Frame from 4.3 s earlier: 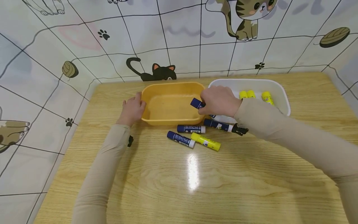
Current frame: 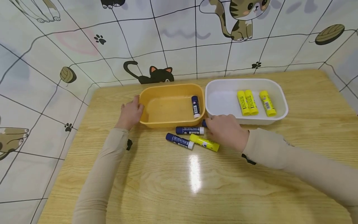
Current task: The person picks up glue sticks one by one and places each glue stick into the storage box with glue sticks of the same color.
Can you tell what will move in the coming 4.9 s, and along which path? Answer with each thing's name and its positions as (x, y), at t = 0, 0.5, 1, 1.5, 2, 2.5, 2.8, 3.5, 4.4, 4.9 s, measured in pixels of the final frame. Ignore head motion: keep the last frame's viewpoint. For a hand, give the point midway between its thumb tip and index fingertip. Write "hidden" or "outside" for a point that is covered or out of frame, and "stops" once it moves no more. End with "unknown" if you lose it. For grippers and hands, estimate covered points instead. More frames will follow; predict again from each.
blue glue stick: (205, 123) (211, 127) (214, 132) (213, 133) (210, 130) (203, 121) (199, 118) (191, 106) (186, 106) (184, 109)
right hand: (214, 131) (219, 130) (221, 135) (221, 136) (216, 134) (208, 124) (204, 120) (193, 105) (186, 100) (186, 103)

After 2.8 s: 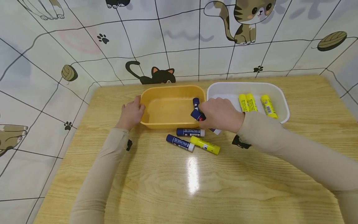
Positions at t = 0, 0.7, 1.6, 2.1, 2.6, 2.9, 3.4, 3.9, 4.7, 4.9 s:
blue glue stick: (204, 120) (195, 108) (188, 107) (186, 111) (188, 112) (191, 114) (192, 110) stops
yellow glue stick: (205, 145) (205, 145) (205, 145) (205, 145) (205, 145) (205, 145) (205, 145) (205, 145) (197, 142) (197, 142)
right hand: (206, 122) (196, 106) (188, 101) (188, 105) (188, 106) (191, 105) (189, 104) (192, 118) (204, 147) (204, 146)

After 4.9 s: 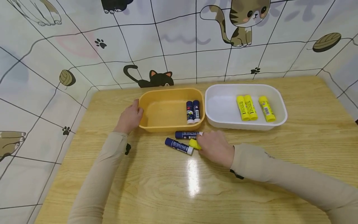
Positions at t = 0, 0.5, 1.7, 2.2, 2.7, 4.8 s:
yellow glue stick: (196, 144) (201, 145) (246, 123) (255, 111) (255, 104) (259, 111)
right hand: (203, 148) (208, 148) (246, 123) (253, 110) (256, 103) (254, 107)

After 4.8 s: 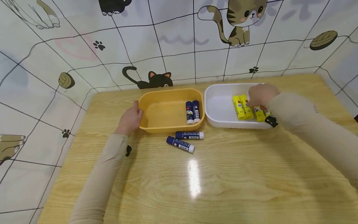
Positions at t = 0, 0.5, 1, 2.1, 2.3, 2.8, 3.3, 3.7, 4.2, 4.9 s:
blue glue stick: (190, 135) (190, 135) (190, 135) (190, 135) (188, 135) (193, 138) (195, 139) (191, 133) (189, 119) (188, 110)
right hand: (253, 106) (242, 114) (228, 121) (204, 139) (202, 138) (205, 138) (209, 142) (204, 137) (199, 127) (192, 112)

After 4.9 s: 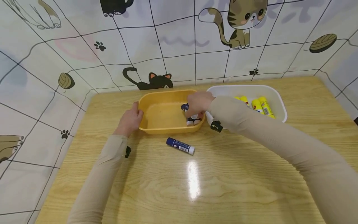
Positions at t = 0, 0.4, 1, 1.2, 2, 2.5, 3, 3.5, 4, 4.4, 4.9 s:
blue glue stick: (189, 111) (190, 113) (186, 117) (188, 119) (182, 119) (185, 112) stops
blue glue stick: (181, 146) (181, 146) (181, 146) (181, 146) (181, 146) (181, 146) (181, 146) (181, 146) (176, 144) (171, 142) (170, 143)
right hand: (193, 113) (188, 110) (182, 115) (182, 115) (182, 115) (178, 113) (178, 124) (180, 142) (183, 144) (180, 145) (178, 144)

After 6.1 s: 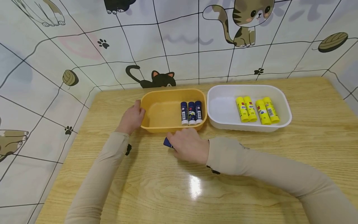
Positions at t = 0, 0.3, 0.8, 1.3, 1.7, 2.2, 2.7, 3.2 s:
blue glue stick: (170, 144) (169, 138) (169, 125) (173, 120) (171, 115) (174, 109) (176, 113) hidden
right hand: (176, 146) (175, 141) (175, 128) (172, 118) (169, 113) (173, 105) (178, 109) unknown

